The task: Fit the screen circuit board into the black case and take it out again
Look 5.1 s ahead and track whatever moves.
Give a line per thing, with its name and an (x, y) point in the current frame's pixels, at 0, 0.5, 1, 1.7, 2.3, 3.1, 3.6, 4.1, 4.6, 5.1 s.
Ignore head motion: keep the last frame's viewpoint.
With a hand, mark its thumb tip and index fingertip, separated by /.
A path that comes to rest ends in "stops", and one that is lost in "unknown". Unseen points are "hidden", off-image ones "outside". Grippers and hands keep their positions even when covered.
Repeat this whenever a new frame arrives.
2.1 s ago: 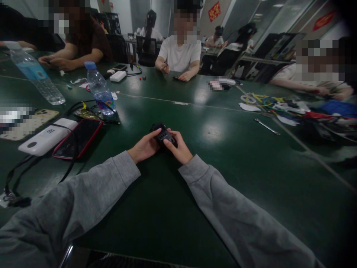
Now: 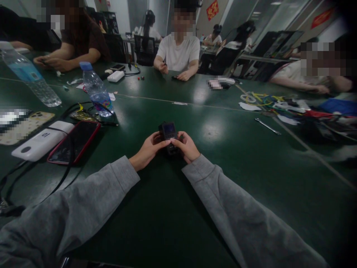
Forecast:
black plastic case: (170, 139) (171, 138) (171, 138) (167, 139) (160, 142) (164, 137) (185, 128) (179, 132) (179, 132) (183, 126)
green circuit board with screen: (169, 136) (170, 135) (171, 135) (167, 136) (159, 139) (155, 140) (160, 139) stops
left hand: (169, 142)/(167, 132) (168, 142)/(166, 131) (168, 142)/(167, 130) (155, 123)/(168, 131) (151, 122)/(169, 130) stops
right hand: (171, 139)/(179, 137) (171, 139)/(179, 137) (171, 139)/(178, 137) (167, 142)/(175, 139) (160, 144)/(165, 137) (163, 146)/(171, 127) (183, 133)/(191, 120) (178, 138)/(183, 126) (179, 138)/(184, 126) (181, 134)/(188, 121)

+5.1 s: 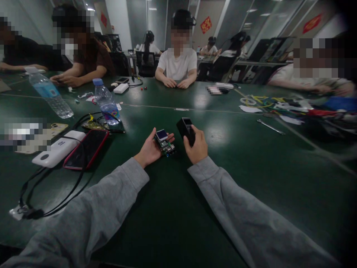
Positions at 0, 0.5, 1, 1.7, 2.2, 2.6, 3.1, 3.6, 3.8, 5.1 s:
black plastic case: (186, 130) (169, 139) (163, 142) (162, 140) (165, 144) (169, 146) (174, 140) stops
green circuit board with screen: (165, 142) (162, 144) (162, 140) (161, 139) (164, 141) (168, 143) (174, 137) stops
left hand: (157, 128)/(169, 133) (158, 130)/(170, 133) (154, 127)/(169, 132) (151, 126)/(168, 133) (165, 137)/(172, 133) (166, 136)/(174, 133) (173, 142)/(171, 135) stops
right hand: (185, 138)/(191, 126) (169, 147)/(173, 132) (165, 151)/(166, 136) (161, 154)/(165, 134) (169, 146)/(171, 138) (170, 149)/(177, 141) (175, 143)/(183, 140) (176, 143)/(183, 139) (175, 144)/(182, 140) (173, 144)/(180, 142)

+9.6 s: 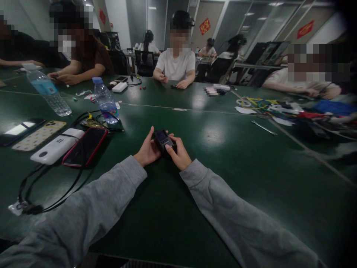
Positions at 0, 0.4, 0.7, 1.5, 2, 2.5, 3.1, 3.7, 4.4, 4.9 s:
black plastic case: (165, 142) (166, 140) (180, 132) (180, 136) (182, 135) (182, 135) (182, 135) (181, 135) (165, 134) (163, 134)
green circuit board with screen: (163, 139) (163, 140) (163, 140) (164, 142) (160, 139) (158, 138) (158, 138) (159, 138) (157, 139) (156, 140)
left hand: (154, 127)/(169, 132) (153, 128)/(168, 133) (153, 127)/(167, 132) (155, 127)/(167, 132) (151, 125)/(163, 129) stops
right hand: (165, 147)/(168, 136) (165, 149)/(170, 131) (178, 141)/(187, 123) (181, 140)/(182, 129) (184, 137)/(196, 120) (182, 137)/(198, 121) (182, 137)/(200, 121) (180, 142)/(186, 126) (169, 144)/(172, 127) (165, 145)/(167, 130)

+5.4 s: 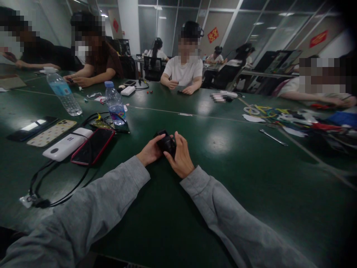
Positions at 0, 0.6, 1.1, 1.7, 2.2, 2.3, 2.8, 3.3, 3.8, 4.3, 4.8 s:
black plastic case: (166, 144) (168, 145) (171, 147) (175, 143) (175, 142) (175, 143) (172, 145) (169, 144) (171, 141) (187, 137) (185, 138)
green circuit board with screen: (165, 141) (167, 141) (170, 144) (175, 140) (175, 139) (175, 139) (171, 141) (167, 140) (163, 145) (167, 143) (167, 142)
left hand: (165, 135)/(169, 134) (167, 139)/(173, 134) (168, 140)/(176, 136) (173, 144)/(173, 137) (175, 144)/(172, 136) (175, 145)/(172, 136) (162, 130)/(175, 138) (158, 130)/(173, 135) (157, 129)/(171, 136) stops
right hand: (167, 151)/(176, 132) (172, 146)/(175, 139) (172, 149)/(177, 141) (177, 144)/(183, 141) (178, 143)/(185, 141) (178, 144)/(185, 141) (174, 146)/(176, 138) (171, 146)/(171, 138) (171, 148)/(178, 131) (185, 141)/(193, 130) (184, 142)/(190, 131)

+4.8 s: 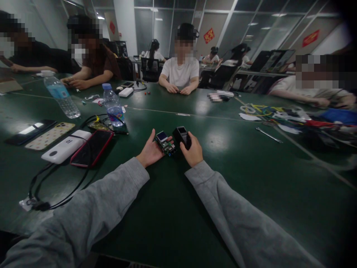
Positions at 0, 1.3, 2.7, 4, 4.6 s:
black plastic case: (182, 138) (169, 142) (170, 147) (164, 143) (186, 133)
left hand: (155, 129)/(168, 135) (155, 130)/(168, 138) (167, 138)/(174, 138) (157, 129)/(169, 134) (153, 129)/(167, 133)
right hand: (182, 142)/(188, 131) (169, 149)/(173, 133) (171, 148)/(179, 145) (164, 152)/(168, 135) (185, 140)/(191, 126)

